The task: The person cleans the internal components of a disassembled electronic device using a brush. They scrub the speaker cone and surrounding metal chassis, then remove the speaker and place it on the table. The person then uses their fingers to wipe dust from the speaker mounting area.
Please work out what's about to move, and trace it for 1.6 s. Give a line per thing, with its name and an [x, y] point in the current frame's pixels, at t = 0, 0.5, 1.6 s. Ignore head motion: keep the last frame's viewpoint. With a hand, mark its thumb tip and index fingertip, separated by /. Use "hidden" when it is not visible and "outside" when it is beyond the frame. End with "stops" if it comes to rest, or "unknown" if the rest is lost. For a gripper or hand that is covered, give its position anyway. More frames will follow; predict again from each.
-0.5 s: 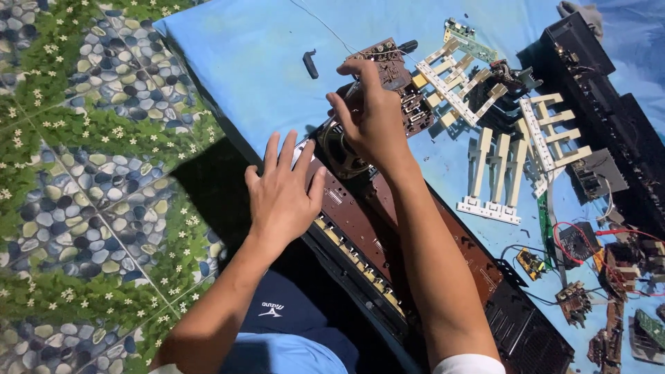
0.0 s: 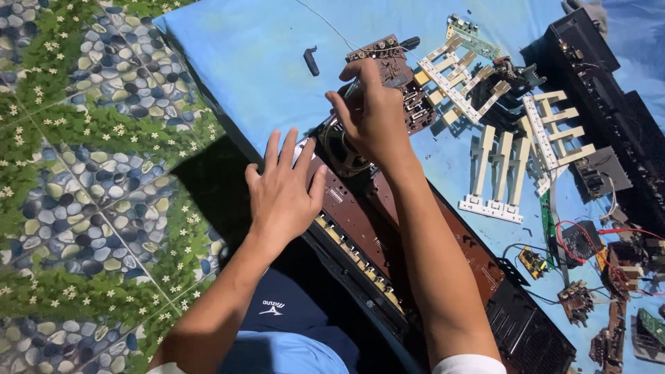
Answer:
right hand: [331, 96]/[345, 75] [326, 100]/[348, 94] [326, 83]/[336, 87]

